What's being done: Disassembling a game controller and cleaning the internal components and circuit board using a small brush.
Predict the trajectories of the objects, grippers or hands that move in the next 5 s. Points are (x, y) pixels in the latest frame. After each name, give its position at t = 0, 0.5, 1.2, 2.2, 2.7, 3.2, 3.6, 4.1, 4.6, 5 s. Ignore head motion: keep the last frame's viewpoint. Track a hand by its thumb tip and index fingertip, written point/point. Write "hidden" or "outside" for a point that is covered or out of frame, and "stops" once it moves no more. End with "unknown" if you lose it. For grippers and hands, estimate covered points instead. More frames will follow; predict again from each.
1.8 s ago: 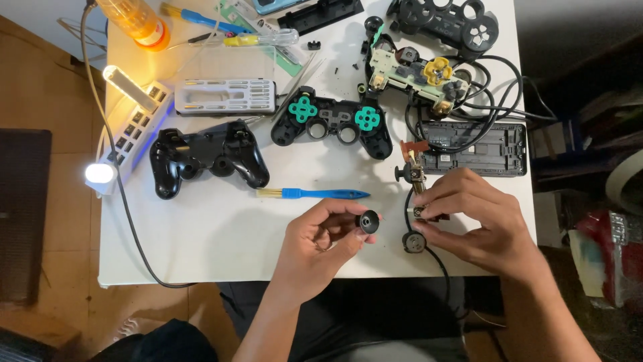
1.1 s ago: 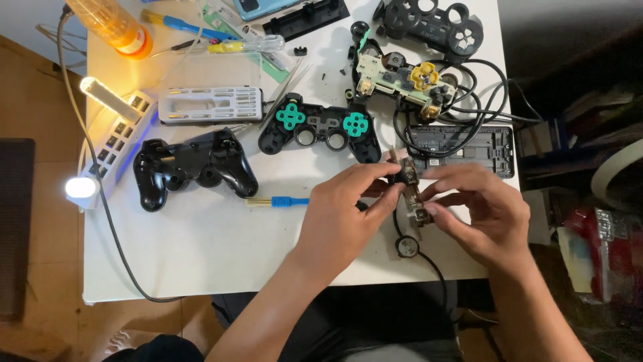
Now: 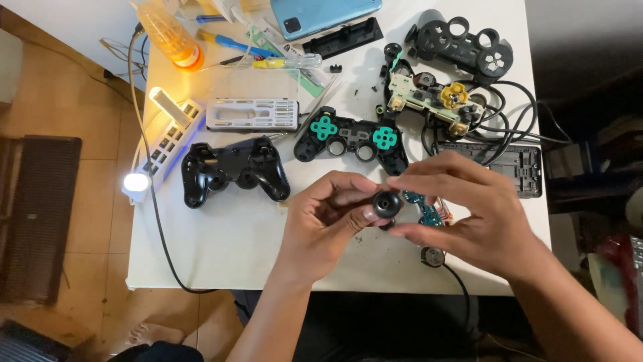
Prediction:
black thumbstick cap: (387, 203) (411, 107) (401, 60) (392, 85) (383, 86) (388, 87) (390, 80) (389, 79) (389, 89) (393, 83)
small blue-handled brush: (345, 205) (349, 205) (290, 39) (291, 44) (298, 40) (313, 57) (297, 46) (313, 57) (328, 66) (307, 52)
left hand: (372, 211)/(372, 190) (347, 214)/(349, 206) (286, 51)/(263, 94) (301, 64)/(285, 76) (302, 68)/(288, 70) (309, 74)/(295, 77) (299, 64)/(287, 64) (315, 79)/(302, 78) (330, 84)/(321, 88) (316, 70)/(304, 74)
right hand: (397, 236)/(393, 179) (416, 122)/(415, 95) (412, 67)/(410, 47) (400, 85)/(397, 72) (390, 90)/(392, 70) (384, 96)/(386, 74) (389, 98)/(400, 66) (378, 99)/(399, 53) (376, 106)/(397, 84) (383, 98)/(393, 72)

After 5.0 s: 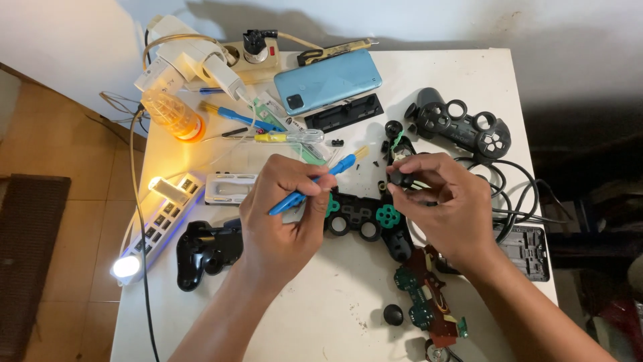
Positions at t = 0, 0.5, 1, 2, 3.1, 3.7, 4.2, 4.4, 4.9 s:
black thumbstick cap: (400, 179) (402, 182) (400, 186) (395, 179) (398, 173) (392, 181) (396, 178) (392, 179) (384, 188)
small blue-handled brush: (320, 181) (338, 193) (341, 193) (312, 171) (317, 180) (320, 176) (319, 176) stops
left hand: (325, 183)/(314, 191) (340, 194)/(327, 198) (348, 200)/(333, 205) (312, 168)/(298, 174) (311, 176)/(295, 178) (313, 179)/(299, 180) (315, 177)/(299, 180) (314, 180)/(299, 182) (308, 169)/(289, 173)
right hand: (390, 192)/(400, 169) (391, 191)/(407, 147) (390, 194)/(404, 152) (394, 192)/(391, 166) (399, 186)/(402, 158) (397, 192)/(398, 171) (399, 186)/(399, 169) (397, 188)/(398, 168) (386, 198)/(388, 179)

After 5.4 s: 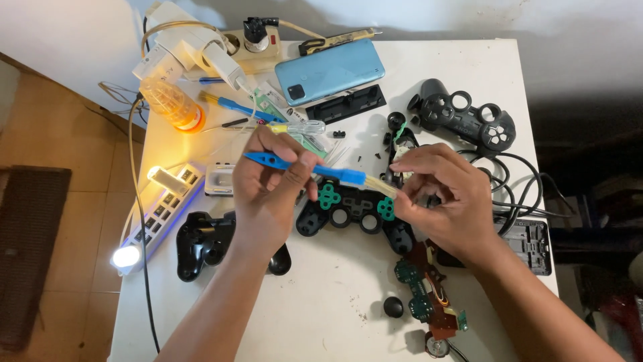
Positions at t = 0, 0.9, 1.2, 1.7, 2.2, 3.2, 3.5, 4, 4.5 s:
black thumbstick cap: (393, 307) (393, 307) (393, 307) (393, 307) (393, 307) (406, 174) (408, 175) (411, 179) (407, 168)
black thumbstick cap: (394, 181) (394, 176) (403, 166) (413, 162) (372, 238) (339, 291) stops
small blue-handled brush: (321, 172) (319, 161) (319, 168) (332, 163) (291, 158) (283, 175) (323, 196) (326, 194) (345, 189)
left hand: (310, 159)/(291, 162) (320, 168)/(304, 173) (319, 164)/(303, 171) (313, 151)/(304, 159) (281, 148)/(267, 153) (264, 153)/(253, 162) (311, 182)/(291, 189) (322, 196)/(307, 200) (346, 191)/(331, 205)
right hand: (398, 191)/(394, 170) (378, 193)/(392, 170) (394, 176)/(395, 157) (412, 174)/(405, 152) (380, 261)/(359, 241) (413, 191)/(401, 172) (417, 191)/(412, 171) (418, 187)/(412, 164) (416, 180)/(413, 159)

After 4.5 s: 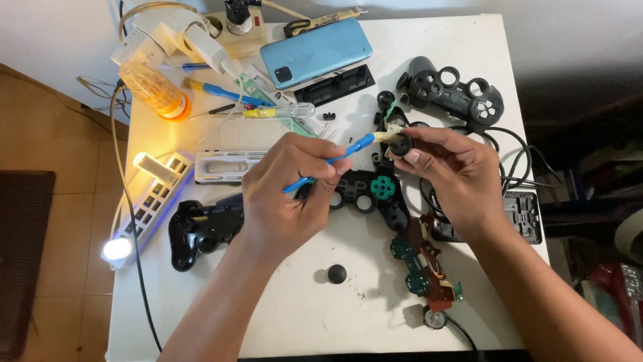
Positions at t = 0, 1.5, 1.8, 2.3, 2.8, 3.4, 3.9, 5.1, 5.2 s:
black thumbstick cap: (400, 144) (400, 144) (401, 152) (410, 153) (395, 157) (373, 221) (323, 286) stops
small blue-handled brush: (339, 161) (311, 134) (336, 152) (331, 148) (348, 171) (275, 235) outside outside outside
green and brown controller circuit board with cable: (423, 264) (423, 264) (423, 264) (423, 264) (423, 264) (423, 264) (423, 264) (408, 264) (405, 264)
left hand: (340, 163)/(326, 177) (305, 141)/(296, 155) (334, 161)/(316, 170) (330, 153)/(312, 160) (343, 170)/(328, 173) (271, 158)/(276, 146) (294, 315)/(296, 314) (297, 308)/(300, 309) (296, 307)/(300, 308)
right hand: (410, 154)/(406, 133) (404, 155)/(403, 137) (399, 163)/(403, 138) (402, 161)/(411, 146) (397, 178)/(423, 140) (377, 239)/(370, 220) (353, 323)/(347, 281) (416, 335)/(450, 273) (414, 333)/(440, 278)

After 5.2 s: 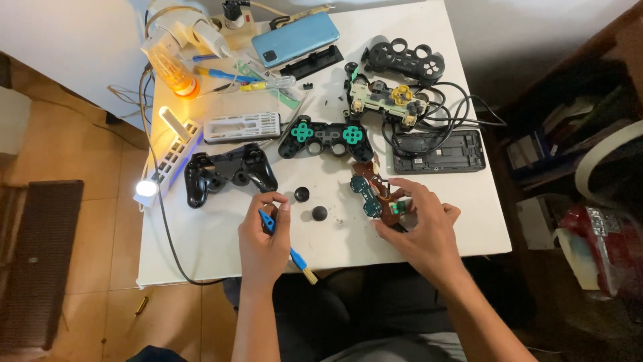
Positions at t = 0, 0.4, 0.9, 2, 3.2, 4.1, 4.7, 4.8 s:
small blue-handled brush: (287, 247) (287, 248) (289, 249) (326, 240) (336, 237) (297, 243) (307, 136) (305, 106)
green and brown controller circuit board with cable: (377, 195) (383, 196) (408, 195) (380, 194) (362, 201) (386, 199) (386, 164) (380, 150)
left hand: (282, 204)/(286, 206) (282, 205)/(284, 208) (282, 205)/(286, 207) (371, 213)/(362, 186) (368, 199)/(351, 197) (229, 217)/(276, 225) (306, 141)/(281, 140) (307, 109)/(283, 109)
right hand: (377, 229)/(394, 183) (385, 227)/(394, 193) (427, 235)/(417, 199) (394, 229)/(407, 192) (374, 238)/(397, 209) (428, 176)/(381, 166) (411, 139)/(391, 140) (412, 125)/(401, 130)

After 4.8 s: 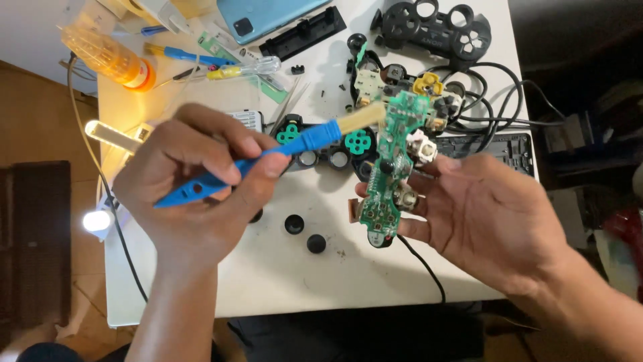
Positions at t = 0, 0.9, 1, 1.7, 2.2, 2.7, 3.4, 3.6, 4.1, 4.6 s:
small blue-handled brush: (273, 158) (262, 186) (267, 181) (335, 305) (368, 265) (360, 177) (381, 152) (375, 152) (385, 152) (401, 174)
green and brown controller circuit board with cable: (392, 166) (345, 112) (343, 117) (407, 244) (433, 263) (427, 187) (424, 190) (426, 191) (425, 191) (429, 201)
left hand: (279, 160)/(235, 170) (279, 168)/(227, 193) (283, 163)/(233, 189) (352, 290)/(300, 312) (383, 259)/(344, 281) (381, 154)/(341, 170) (401, 123)/(360, 145) (405, 122)/(357, 151) (408, 124)/(376, 151) (422, 141)/(372, 177)
right hand: (444, 164)/(426, 173) (418, 106)/(363, 117) (415, 111)/(359, 123) (456, 246)/(399, 228) (495, 258)/(434, 260) (499, 185)/(440, 189) (472, 197)/(413, 174) (468, 207)/(414, 177) (463, 214)/(419, 177) (470, 203)/(428, 206)

